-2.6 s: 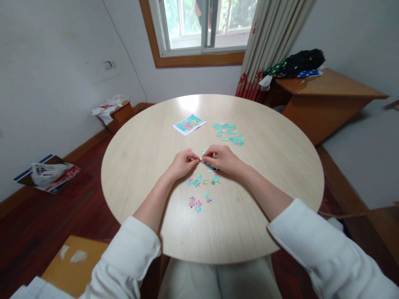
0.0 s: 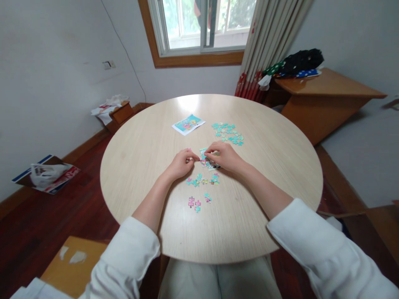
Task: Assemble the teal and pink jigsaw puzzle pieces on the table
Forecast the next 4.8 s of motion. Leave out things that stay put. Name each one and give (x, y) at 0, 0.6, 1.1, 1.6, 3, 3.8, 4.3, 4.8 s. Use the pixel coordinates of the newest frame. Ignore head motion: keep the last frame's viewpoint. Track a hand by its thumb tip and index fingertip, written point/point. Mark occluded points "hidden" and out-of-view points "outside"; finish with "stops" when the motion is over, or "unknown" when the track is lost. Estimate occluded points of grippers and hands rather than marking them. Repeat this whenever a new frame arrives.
pink and teal patterned puzzle piece: (204, 155) (203, 159) (204, 160) (203, 158) (185, 149) hidden hidden hidden
left hand: (192, 160)/(201, 161) (192, 160)/(200, 159) (191, 162)/(201, 161) (192, 161)/(201, 161) (187, 144)/(185, 147) (180, 141)/(179, 150) (185, 150)/(186, 154) (181, 146)/(181, 147)
right hand: (205, 154)/(204, 157) (204, 162)/(201, 162) (202, 166)/(201, 165) (203, 155)/(203, 161) (196, 167)/(194, 167) (204, 154)/(202, 156) (207, 156)/(202, 148) (216, 137)/(212, 134)

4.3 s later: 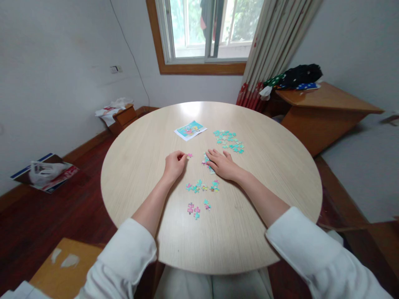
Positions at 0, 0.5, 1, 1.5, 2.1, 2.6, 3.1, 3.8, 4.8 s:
left hand: (186, 155)/(187, 159) (182, 151)/(183, 152) (174, 151)/(176, 148) (176, 151)/(173, 149) (174, 150)/(177, 150) unknown
right hand: (208, 162)/(203, 154) (217, 144)/(213, 141) (225, 139)/(219, 140) (228, 139)/(221, 140) (226, 141)/(218, 143) (225, 143)/(218, 145) (228, 143)/(223, 144) (234, 141)/(234, 142) (246, 141)/(244, 140)

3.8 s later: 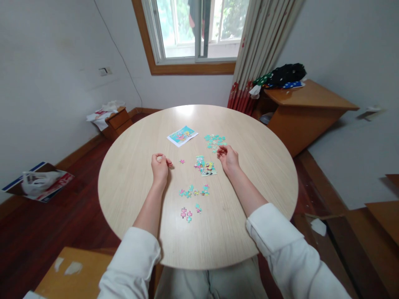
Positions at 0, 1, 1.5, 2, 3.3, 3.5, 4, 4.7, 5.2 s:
left hand: (164, 156)/(162, 156) (163, 157)/(166, 156) (167, 158)/(172, 158) (169, 157)/(172, 158) (186, 166)/(186, 166) (188, 166)/(186, 167) (166, 155)/(160, 162) (165, 156)/(162, 159) (161, 156)/(168, 154)
right hand: (223, 146)/(222, 147) (233, 145)/(231, 146) (230, 146)/(228, 146) (232, 144)/(231, 147) (229, 144)/(228, 147) (228, 144)/(228, 147) (196, 166)/(198, 166) (189, 192)/(190, 187) (189, 188)/(188, 184)

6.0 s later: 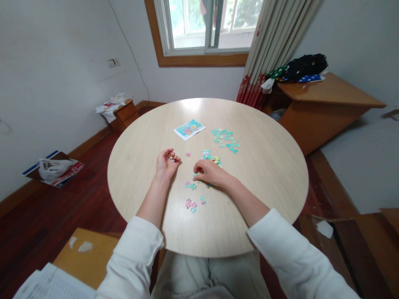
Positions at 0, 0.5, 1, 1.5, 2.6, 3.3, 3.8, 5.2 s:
teal puzzle piece: (195, 175) (194, 171) (195, 160) (195, 157) (194, 159) (194, 161) (185, 154) (184, 155)
left hand: (171, 149)/(171, 150) (178, 148)/(175, 155) (195, 157)/(192, 158) (197, 160)/(194, 162) (196, 157)/(191, 161) (197, 158)/(190, 163) (185, 151)/(181, 156) (175, 148)/(182, 148)
right hand: (194, 179)/(195, 175) (194, 174)/(194, 172) (197, 159)/(198, 159) (197, 158)/(199, 159) (195, 162)/(198, 164) (196, 161)/(198, 167) (200, 172)/(197, 174) (190, 178)/(186, 179)

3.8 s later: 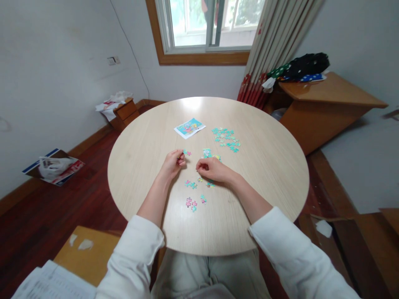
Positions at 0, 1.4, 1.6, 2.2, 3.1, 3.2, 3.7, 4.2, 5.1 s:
teal puzzle piece: (185, 153) (184, 153) (184, 154) (179, 155) (175, 157) (175, 157) (175, 157) hidden hidden
pink puzzle piece: (189, 202) (189, 202) (189, 202) (189, 202) (185, 195) (185, 195) (186, 195) (188, 167) (194, 156)
left hand: (186, 150)/(181, 155) (176, 147)/(182, 147) (175, 147)/(181, 147) (178, 154)/(177, 148) (177, 153)/(176, 149) (177, 153)/(175, 149) (177, 152)/(175, 149) (185, 154)/(185, 152) (198, 160)/(195, 161)
right hand: (201, 171)/(197, 172) (190, 177)/(186, 178) (193, 174)/(187, 176) (192, 178)/(189, 177) (185, 195)/(186, 194) (186, 197)/(186, 193) (186, 197)/(188, 194) (188, 168)/(189, 169) (195, 157)/(194, 154)

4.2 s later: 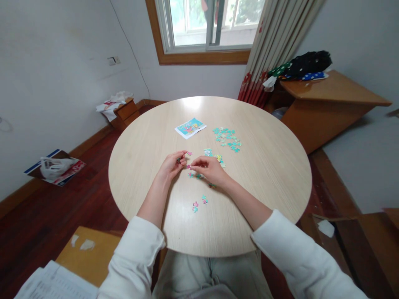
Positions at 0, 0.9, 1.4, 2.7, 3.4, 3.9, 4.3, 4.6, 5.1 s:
pink puzzle piece: (189, 167) (195, 156) (196, 155) (201, 158) (205, 160) stops
left hand: (186, 154)/(186, 152) (199, 160)/(196, 161) (198, 159)/(195, 158) (199, 161)/(196, 162) (199, 161)/(195, 162) (199, 161)/(195, 162) (200, 162)/(195, 162) (200, 162)/(196, 162) (189, 156)/(191, 152)
right hand: (189, 168)/(190, 169) (196, 157)/(195, 154) (195, 158)/(196, 154) (200, 157)/(198, 154) (205, 160)/(202, 160) stops

